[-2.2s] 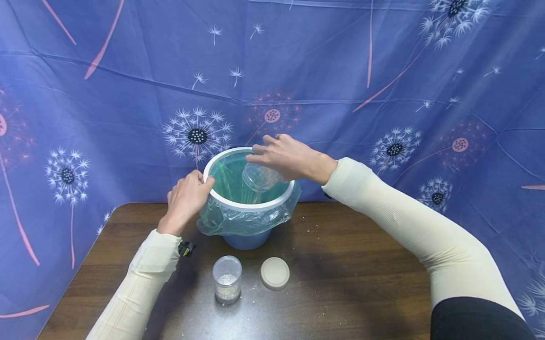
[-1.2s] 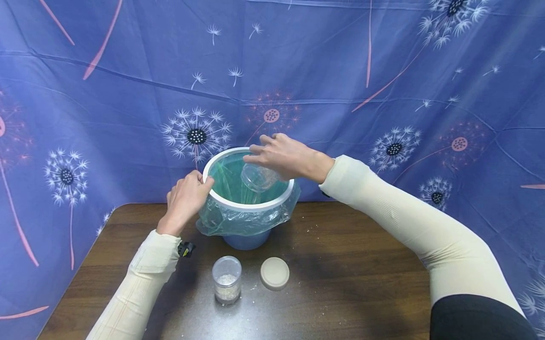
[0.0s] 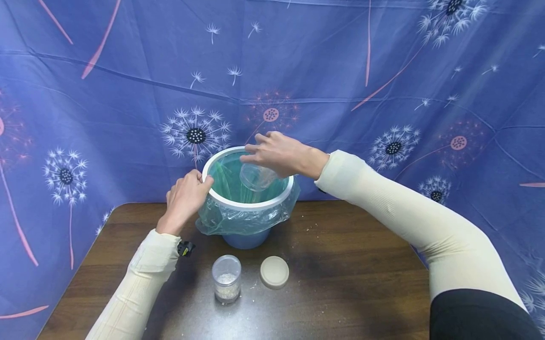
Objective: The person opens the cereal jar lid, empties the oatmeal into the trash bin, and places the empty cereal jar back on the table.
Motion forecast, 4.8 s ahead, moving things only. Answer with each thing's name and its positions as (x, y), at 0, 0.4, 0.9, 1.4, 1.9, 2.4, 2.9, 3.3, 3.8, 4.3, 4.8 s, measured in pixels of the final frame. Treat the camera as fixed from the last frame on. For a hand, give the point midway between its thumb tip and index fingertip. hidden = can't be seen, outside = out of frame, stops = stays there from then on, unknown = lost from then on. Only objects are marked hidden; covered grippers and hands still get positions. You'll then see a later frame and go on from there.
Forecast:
clear plastic cereal jar: (258, 170) (257, 171) (257, 173) (257, 173) (257, 175) (256, 176) (256, 177) (258, 176) (263, 175) (267, 176) (270, 175)
right hand: (264, 164) (263, 164) (262, 165) (260, 164) (258, 165) (253, 169) (254, 170) (259, 167) (271, 171) (273, 178) (275, 179)

